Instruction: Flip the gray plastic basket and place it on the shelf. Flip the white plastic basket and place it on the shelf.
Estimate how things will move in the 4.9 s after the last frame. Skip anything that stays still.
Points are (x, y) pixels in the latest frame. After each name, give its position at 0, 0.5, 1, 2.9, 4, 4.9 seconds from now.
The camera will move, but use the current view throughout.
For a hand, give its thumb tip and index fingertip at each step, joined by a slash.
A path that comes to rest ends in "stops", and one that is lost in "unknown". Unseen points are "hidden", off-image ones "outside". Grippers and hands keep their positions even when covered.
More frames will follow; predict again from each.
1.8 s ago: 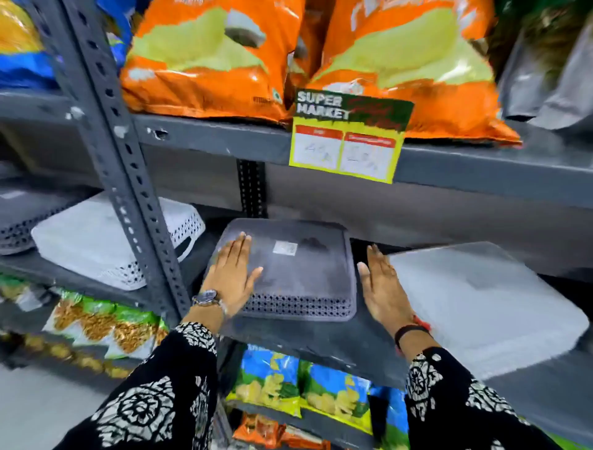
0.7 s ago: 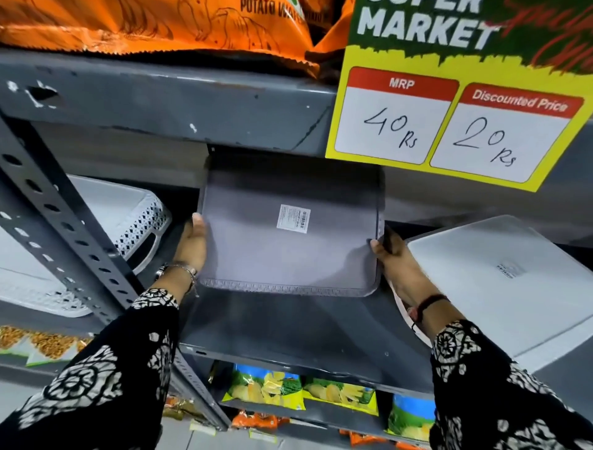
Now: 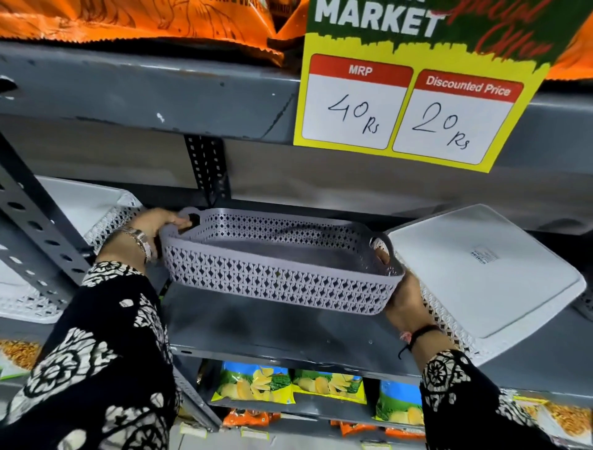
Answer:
gray plastic basket: (281, 260) (272, 273) (271, 273) (285, 275) stops
white plastic basket: (480, 278) (480, 278) (480, 278) (499, 241) (471, 297) (455, 295)
left hand: (198, 221)/(197, 229) (179, 252)/(178, 254) (176, 256)/(180, 257) (397, 204)/(407, 212) (389, 270)/(378, 245) outside
right hand: (389, 257)/(366, 251) (361, 276)/(348, 269) (362, 272)/(349, 265) outside/(590, 220) (592, 301)/(572, 287) outside

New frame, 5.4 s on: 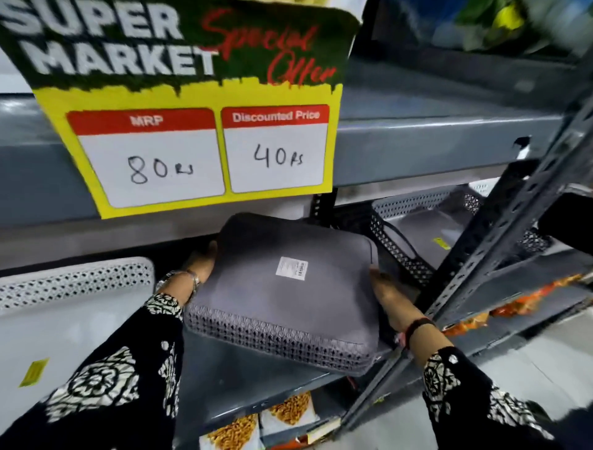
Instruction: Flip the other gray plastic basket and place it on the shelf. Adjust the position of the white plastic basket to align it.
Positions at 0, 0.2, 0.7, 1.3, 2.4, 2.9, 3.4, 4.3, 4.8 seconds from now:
white plastic basket: (60, 348) (60, 348) (60, 348) (60, 348) (60, 348) (60, 348) (55, 363) (56, 363) (54, 367)
gray plastic basket: (287, 289) (292, 280) (286, 271) (287, 295) (317, 291) stops
left hand: (215, 242)/(213, 251) (225, 232)/(215, 241) (176, 255)/(187, 260) (190, 308)/(181, 308) outside outside outside outside outside
right hand: (367, 263)/(359, 269) (375, 252)/(371, 256) (411, 214)/(370, 223) (380, 274)/(377, 276) (201, 281)/(216, 265) (136, 320)/(175, 282) (151, 319)/(154, 284) (152, 325)/(154, 293) (156, 329)/(154, 296)

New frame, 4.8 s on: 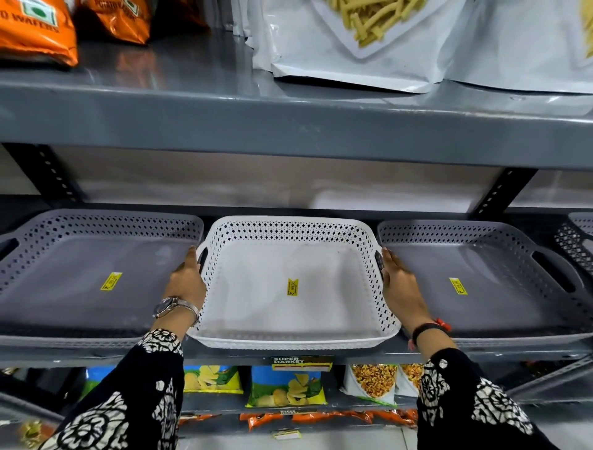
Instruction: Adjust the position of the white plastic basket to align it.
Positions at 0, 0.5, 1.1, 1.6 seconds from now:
left hand: (198, 263)/(189, 240) (193, 277)/(190, 250) (193, 276)/(191, 248) (194, 272)/(193, 247)

